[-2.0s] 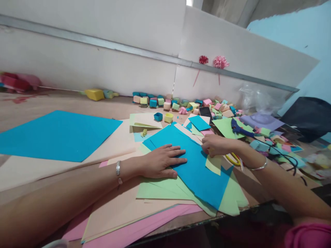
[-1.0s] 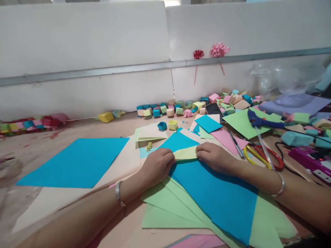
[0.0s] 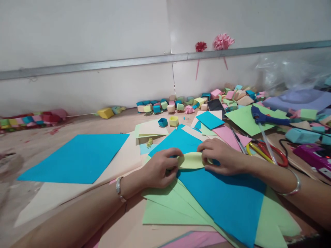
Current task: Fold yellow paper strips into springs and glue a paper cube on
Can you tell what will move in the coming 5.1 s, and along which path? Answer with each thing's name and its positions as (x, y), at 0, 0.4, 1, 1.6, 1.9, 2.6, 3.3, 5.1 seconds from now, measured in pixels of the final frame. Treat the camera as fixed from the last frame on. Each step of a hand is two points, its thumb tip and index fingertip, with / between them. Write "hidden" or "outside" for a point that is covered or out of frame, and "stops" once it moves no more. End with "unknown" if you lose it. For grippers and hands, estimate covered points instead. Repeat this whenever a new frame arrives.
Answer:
yellow paper strip: (191, 161) (190, 161) (189, 153) (188, 153) (189, 154) (190, 160) stops
left hand: (177, 169)/(176, 176) (177, 162)/(181, 165) (178, 158)/(178, 159) (174, 153)/(177, 152) (176, 154)/(177, 156) (177, 160)/(180, 159) (180, 165)/(188, 165) (177, 170)/(186, 168)
right hand: (206, 167)/(206, 164) (205, 168)/(202, 164) (204, 154)/(203, 157) (203, 152)/(205, 154) (203, 151)/(206, 154) (204, 154)/(207, 158) (202, 154)/(204, 153) unknown

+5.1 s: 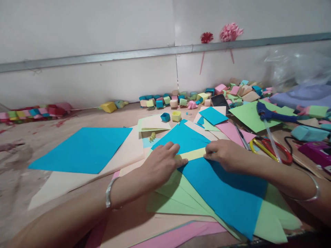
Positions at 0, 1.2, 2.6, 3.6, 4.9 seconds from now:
yellow paper strip: (193, 155) (192, 153) (196, 166) stops
left hand: (179, 163)/(188, 162) (180, 154)/(179, 157) (183, 159)/(181, 164) (182, 158)/(183, 163) (184, 164)/(181, 167)

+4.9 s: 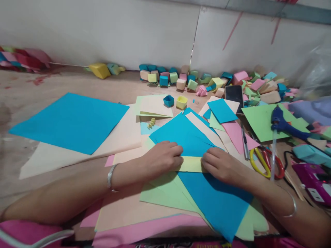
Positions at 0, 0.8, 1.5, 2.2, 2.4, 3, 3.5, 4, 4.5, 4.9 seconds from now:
left hand: (180, 160)/(177, 162) (180, 168)/(177, 169) (187, 185)/(184, 164) (160, 171)/(152, 170) (170, 176)/(164, 168) (175, 165)/(176, 169) (171, 164)/(171, 167) (178, 159)/(171, 163) (177, 160)/(170, 163) (178, 160)/(174, 161)
right hand: (204, 166)/(207, 168) (209, 165)/(203, 163) (212, 167)/(205, 160) (216, 167)/(208, 164) (215, 167)/(208, 165) (205, 170)/(206, 172) (205, 165)/(209, 170) (203, 164)/(209, 170) (203, 164)/(209, 170) (204, 164)/(205, 168)

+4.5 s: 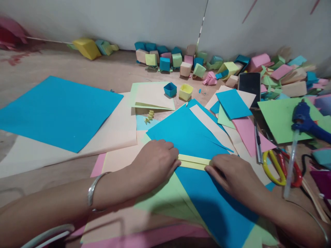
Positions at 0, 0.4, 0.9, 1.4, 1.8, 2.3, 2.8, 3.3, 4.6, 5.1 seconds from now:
left hand: (178, 162)/(170, 165) (180, 162)/(175, 162) (186, 172)/(185, 170) (183, 177)/(177, 179) (185, 176)/(178, 179) (184, 174)/(185, 173) (186, 177)/(204, 172) (190, 181)/(200, 170) (178, 180)/(172, 181) (180, 168)/(175, 170)
right hand: (208, 167)/(215, 173) (210, 169)/(211, 172) (205, 177)/(198, 171) (232, 178)/(228, 182) (234, 192)/(217, 180) (232, 183)/(222, 182) (221, 168)/(224, 175) (221, 167)/(225, 172) (216, 180)/(212, 181) (214, 177)/(211, 180)

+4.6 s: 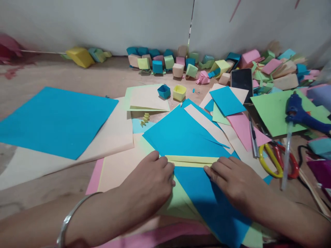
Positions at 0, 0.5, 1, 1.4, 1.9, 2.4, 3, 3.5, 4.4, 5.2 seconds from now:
yellow paper strip: (190, 162) (189, 162) (191, 160) (191, 158) (190, 163) (192, 164) (193, 158) (192, 165) (201, 169) (202, 163)
left hand: (176, 179)/(170, 181) (177, 168)/(172, 170) (174, 162)/(173, 167) (177, 156)/(171, 158) (175, 162)/(174, 162) (185, 165)/(177, 163) (176, 158)/(180, 158) (190, 175)/(181, 168) (202, 171)/(189, 173) (199, 164)/(192, 164)
right hand: (214, 177)/(210, 178) (211, 174)/(209, 177) (209, 165)/(206, 166) (205, 159)/(207, 157) (208, 164)/(210, 167) (213, 162)/(213, 170) (214, 156)/(212, 160) (211, 164)/(212, 171) (208, 174)/(207, 175) (216, 163)/(215, 167)

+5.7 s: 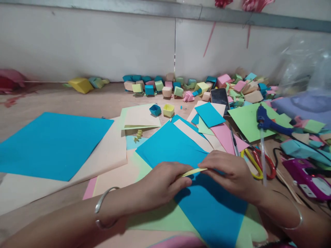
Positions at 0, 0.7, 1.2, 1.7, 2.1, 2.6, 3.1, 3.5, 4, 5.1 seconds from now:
yellow paper strip: (188, 174) (182, 179) (178, 181) (179, 183) (178, 187) (175, 194) (174, 196) stops
left hand: (192, 179)/(193, 178) (192, 166)/(188, 187) (191, 171)/(187, 181) (194, 180)/(188, 186) (193, 179)/(190, 186) (196, 176)/(191, 189) (198, 186)/(193, 189) (201, 186)/(195, 190) (200, 187)/(196, 192) (198, 188)/(195, 193)
right hand: (204, 170)/(199, 169) (201, 170)/(194, 163) (199, 172)/(191, 160) (199, 175)/(191, 165) (196, 176)/(206, 185) (197, 179)/(212, 185) (195, 182)/(202, 187) (197, 178)/(204, 186) (196, 176)/(203, 185) (195, 180)/(193, 175)

